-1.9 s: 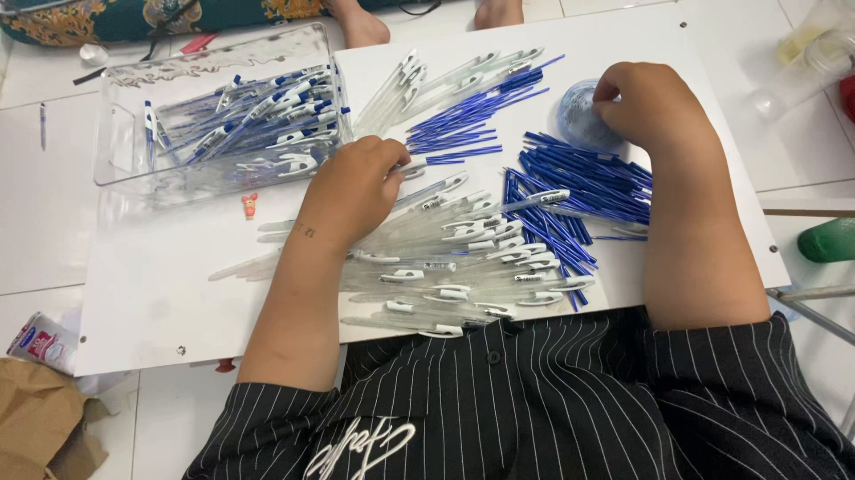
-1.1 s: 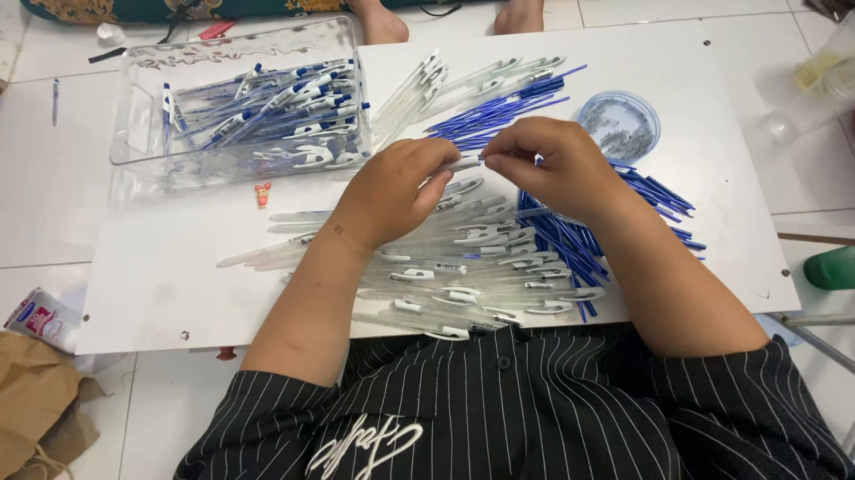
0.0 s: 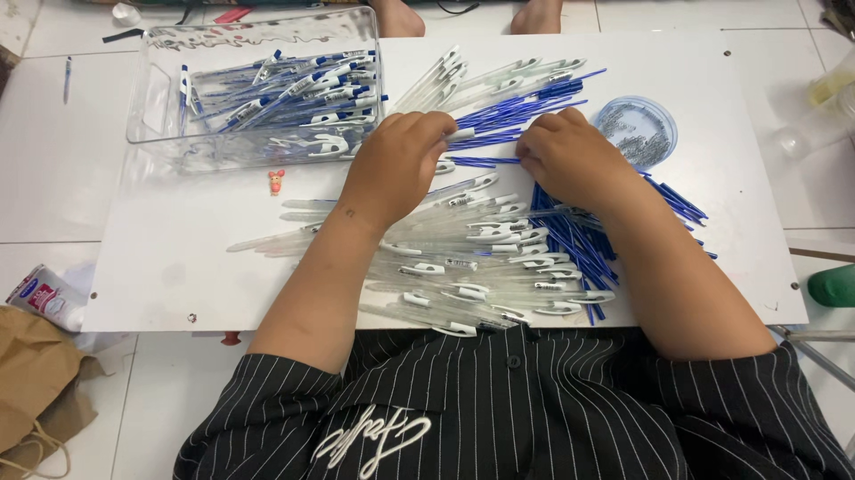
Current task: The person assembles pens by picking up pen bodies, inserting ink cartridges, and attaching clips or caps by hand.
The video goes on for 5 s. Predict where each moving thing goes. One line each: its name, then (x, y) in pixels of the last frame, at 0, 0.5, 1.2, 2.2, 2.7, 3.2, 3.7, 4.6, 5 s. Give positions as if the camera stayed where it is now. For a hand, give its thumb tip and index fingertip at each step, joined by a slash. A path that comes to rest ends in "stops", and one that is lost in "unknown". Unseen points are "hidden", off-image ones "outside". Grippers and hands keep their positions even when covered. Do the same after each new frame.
clear pen barrel with white clip: (454, 136) (448, 136) (447, 124) (463, 126) (435, 92) (441, 89) (473, 139) stops
thin blue ink refill: (482, 160) (481, 156) (520, 111) hidden hidden hidden hidden hidden hidden
dark blue pen plunger: hidden hidden hidden hidden hidden hidden (560, 146) (521, 131) (520, 133)
left hand: (439, 144)/(452, 127) (430, 142)/(442, 130) (421, 142)/(446, 119) (446, 139)/(456, 125) (427, 117)/(435, 94) (429, 116)/(435, 98) (457, 154)/(465, 136) (466, 154)/(474, 140) (458, 154)/(471, 137)
right hand: (527, 163)/(526, 150) (524, 160)/(523, 152) (590, 90)/(576, 96) (577, 123)/(575, 125) (635, 64)/(634, 57) (630, 77)/(632, 79) (574, 143)/(567, 144) (539, 126)/(533, 121) (537, 129)/(530, 126)

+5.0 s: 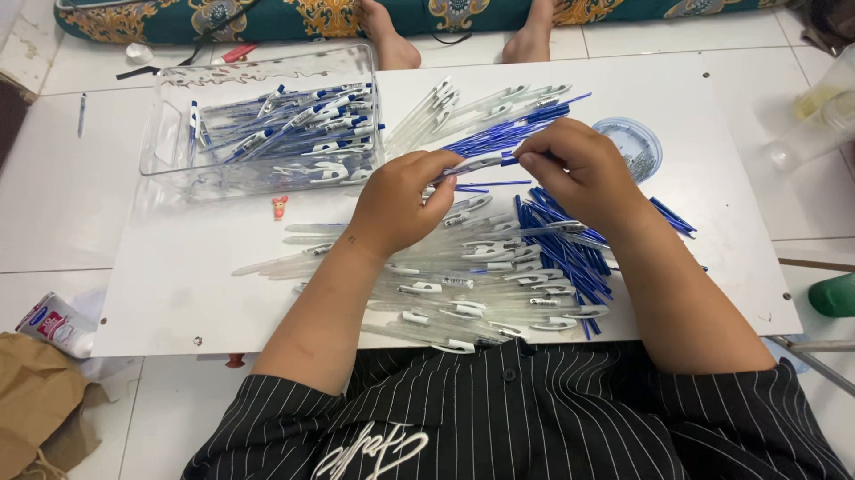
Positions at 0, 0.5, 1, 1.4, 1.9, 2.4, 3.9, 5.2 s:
clear pen barrel with white clip: hidden hidden hidden hidden hidden hidden (441, 192) (477, 162)
left hand: (452, 178)/(464, 162) (456, 181)/(471, 165) (463, 187)/(478, 171) (459, 182)/(467, 171) (460, 184)/(468, 175) (464, 189)/(474, 182) (442, 210)/(434, 223) (450, 171)/(465, 160)
right hand: (525, 153)/(518, 150) (527, 152)/(517, 149) (511, 176)/(512, 147) (526, 153)/(523, 152) (521, 154)/(517, 168) (519, 168)/(514, 162) (621, 122)/(616, 128) (540, 145)/(526, 137)

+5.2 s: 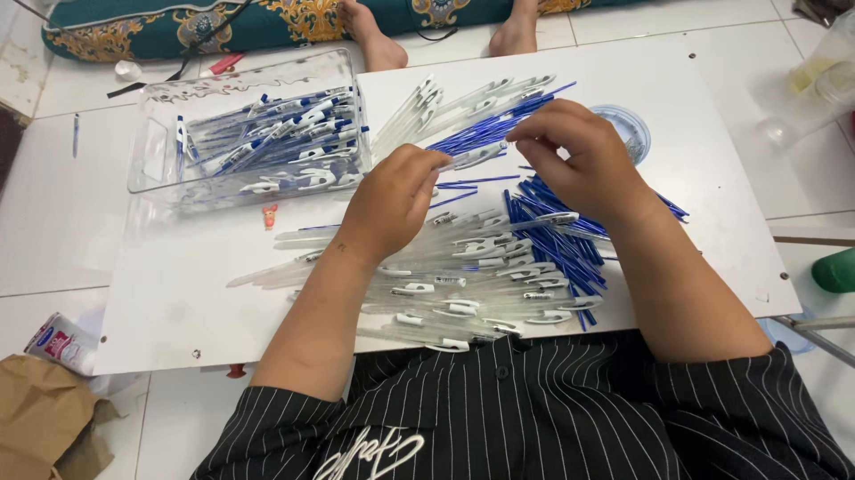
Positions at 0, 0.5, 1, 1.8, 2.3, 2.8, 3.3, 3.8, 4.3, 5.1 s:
clear pen barrel with white clip: (462, 160) (461, 163) (464, 156) (435, 134) (444, 138) (460, 158) (457, 152) stops
thin blue ink refill: (480, 180) (480, 180) (480, 180) (507, 142) (527, 115) (514, 139) (513, 130) hidden hidden hidden
left hand: (435, 170)/(450, 159) (440, 179)/(450, 162) (443, 174)/(457, 159) (408, 159)/(424, 145) (413, 167)/(432, 145) (425, 179)/(449, 159) (425, 177)/(446, 158) (424, 178)/(445, 158) (433, 173)/(450, 164) (434, 167)/(451, 157)
right hand: (525, 139)/(509, 133) (529, 143)/(518, 136) (499, 162)/(493, 136) (532, 154)/(522, 153) (606, 89)/(569, 95) (584, 104)/(540, 118) (579, 103)/(543, 111) (598, 92)/(561, 101) (541, 132)/(537, 119) (508, 155)/(503, 150)

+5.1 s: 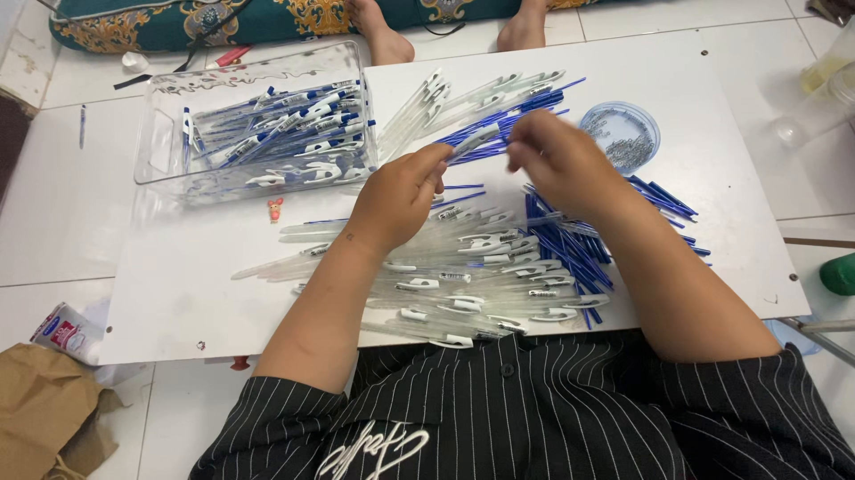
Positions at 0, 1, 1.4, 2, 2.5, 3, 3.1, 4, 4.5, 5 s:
clear pen barrel with white clip: (464, 145) (476, 159) (475, 163) (449, 112) hidden hidden hidden hidden hidden hidden
clear pen barrel with white clip: (427, 198) (427, 198) (427, 198) (427, 198) (427, 198) (420, 194) (422, 193) (447, 159) (449, 164) (456, 173)
left hand: (440, 161)/(457, 151) (452, 169)/(471, 162) (453, 173)/(469, 176) (398, 139)/(423, 125) (373, 124)/(384, 104) (410, 199)/(410, 195) (413, 194)/(408, 199) (428, 171)/(429, 166) (430, 176)/(429, 171) (437, 181)/(435, 178)
right hand: (515, 149)/(510, 145) (527, 130)/(510, 95) (518, 133)/(510, 134) (564, 96)/(549, 78) (590, 82)/(581, 78) (611, 125)/(611, 121) (607, 138)/(604, 131) (623, 126)/(607, 134) (633, 109)/(617, 107) (617, 120)/(609, 118)

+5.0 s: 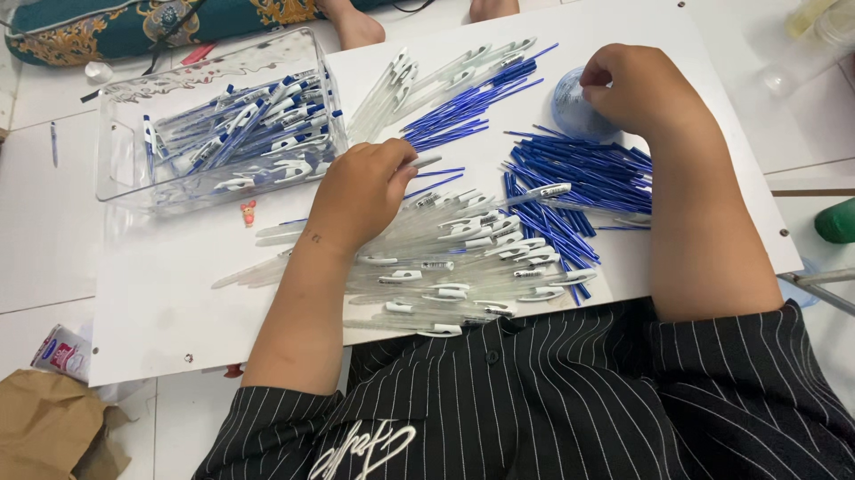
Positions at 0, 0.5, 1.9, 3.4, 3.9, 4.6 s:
left hand: (410, 170)/(408, 168) (407, 166)/(408, 163) (408, 163)/(410, 161) (411, 169)/(411, 166) (422, 166)/(422, 163) (413, 156)/(416, 152)
right hand: (594, 88)/(585, 86) (596, 86)/(586, 66) (577, 70)/(566, 72) (595, 75)/(592, 84) (473, 142)/(470, 145) (467, 163)/(461, 151)

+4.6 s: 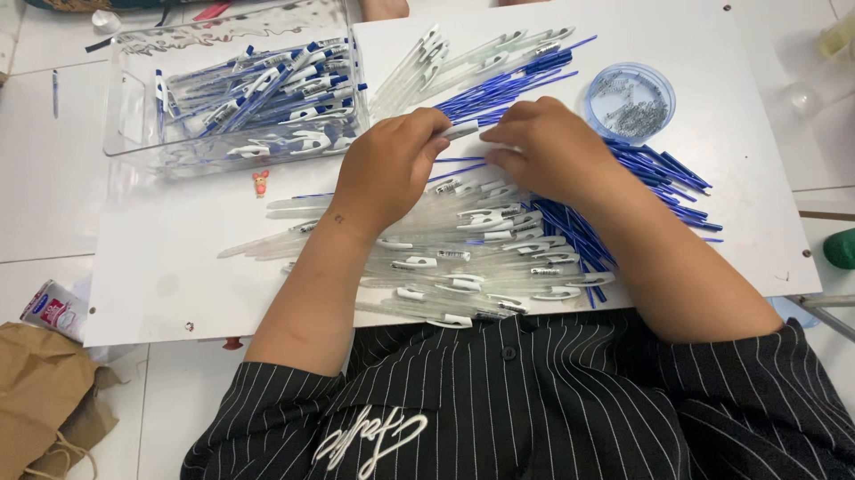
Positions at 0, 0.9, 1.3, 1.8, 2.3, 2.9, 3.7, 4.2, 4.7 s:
clear pen barrel with white clip: (454, 132) (441, 121) (447, 129) (459, 140) (453, 144) (465, 144) (476, 154) (475, 159) (458, 131)
thin blue ink refill: (460, 159) (526, 90) (514, 103) hidden hidden hidden hidden hidden hidden
dark blue pen plunger: hidden hidden hidden hidden (543, 128) (492, 140) hidden hidden (494, 119)
left hand: (443, 137)/(447, 133) (425, 133)/(427, 128) (431, 141)/(430, 138) (444, 149)/(445, 146) (443, 153)/(440, 147) (454, 149)/(464, 139) (465, 161)/(474, 148) (465, 168)/(481, 155) (449, 140)/(455, 126)
right hand: (495, 150)/(490, 137) (593, 64)/(577, 70) (579, 83)/(559, 89) (500, 147)/(480, 111) (557, 133)/(559, 136) (501, 136)/(495, 132) (493, 158)/(482, 129) (484, 134)/(471, 109) (507, 118)/(501, 120)

